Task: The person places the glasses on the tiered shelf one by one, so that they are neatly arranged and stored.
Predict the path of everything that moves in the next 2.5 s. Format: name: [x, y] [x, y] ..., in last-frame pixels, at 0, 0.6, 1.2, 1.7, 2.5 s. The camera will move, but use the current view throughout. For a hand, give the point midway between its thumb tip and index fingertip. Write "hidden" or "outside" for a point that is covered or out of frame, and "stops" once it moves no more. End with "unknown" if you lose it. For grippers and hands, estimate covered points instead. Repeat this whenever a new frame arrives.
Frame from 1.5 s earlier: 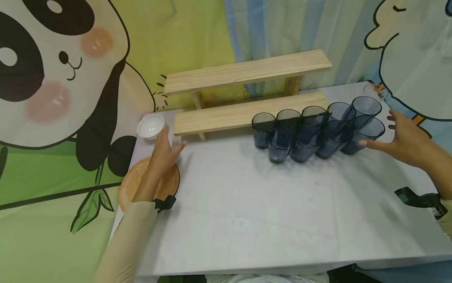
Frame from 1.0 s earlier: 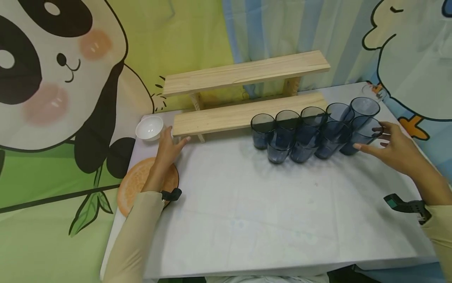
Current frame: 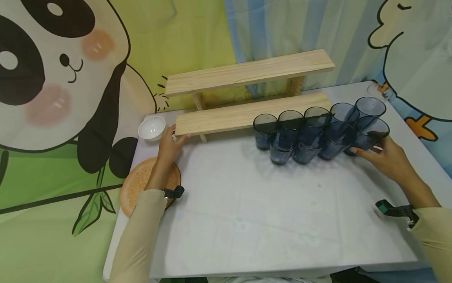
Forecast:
tall blue translucent glass: [368, 136] [368, 135] [368, 137] [372, 137] [388, 112]
right hand: [361, 138] [360, 140] [361, 142] [365, 143] [382, 117]

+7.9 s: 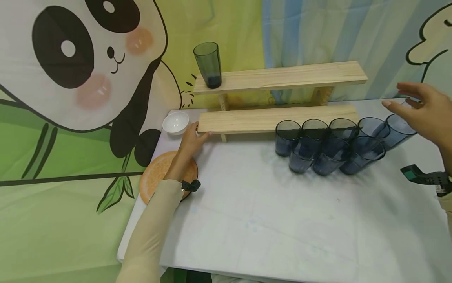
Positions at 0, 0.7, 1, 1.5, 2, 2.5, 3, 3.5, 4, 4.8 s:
tall blue translucent glass: [395, 132] [395, 132] [397, 131] [398, 131] [397, 131] [400, 130] [414, 122] [415, 100] [387, 85] [338, 69]
right hand: [397, 92] [408, 128] [397, 137] [395, 136] [396, 138] [397, 140] [409, 124] [413, 99] [386, 89] [336, 73]

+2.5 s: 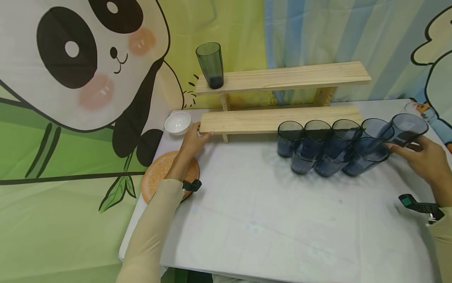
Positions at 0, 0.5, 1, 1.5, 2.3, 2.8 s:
tall blue translucent glass: [404, 131] [419, 123] [420, 101] [392, 85] [341, 69] [302, 63]
right hand: [401, 141] [414, 125] [418, 100] [390, 90] [339, 74] [299, 65]

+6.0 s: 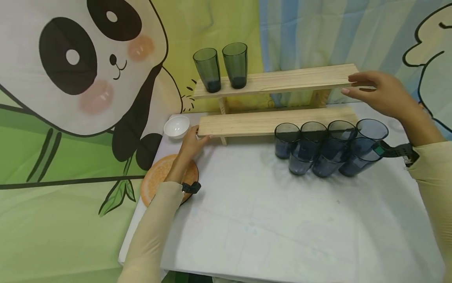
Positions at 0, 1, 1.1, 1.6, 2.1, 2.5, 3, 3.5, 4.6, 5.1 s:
tall blue translucent glass: [367, 138] [367, 138] [367, 138] [367, 137] [367, 137] [368, 138] [371, 137] [375, 131] [362, 91] [338, 78]

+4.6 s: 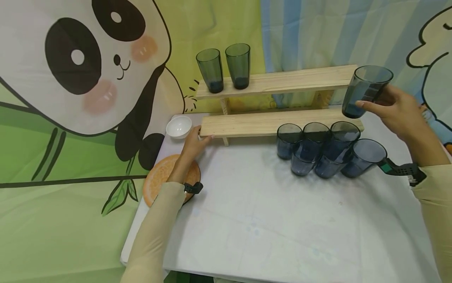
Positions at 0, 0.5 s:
tall blue translucent glass: [365, 92] [342, 79]
right hand: [364, 94] [341, 81]

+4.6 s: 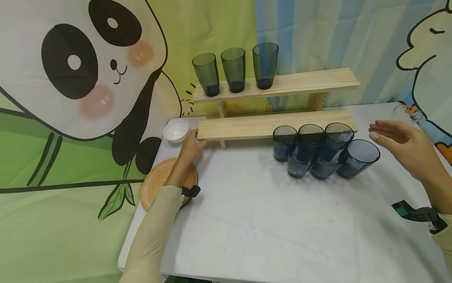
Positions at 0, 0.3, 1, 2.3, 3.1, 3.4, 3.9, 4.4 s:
tall blue translucent glass: [359, 158] [359, 158] [359, 158] [370, 154] [386, 118] [377, 103] [351, 78] [322, 64]
right hand: [373, 127] [379, 143] [353, 162] [364, 157] [381, 119] [372, 103] [346, 86] [317, 71]

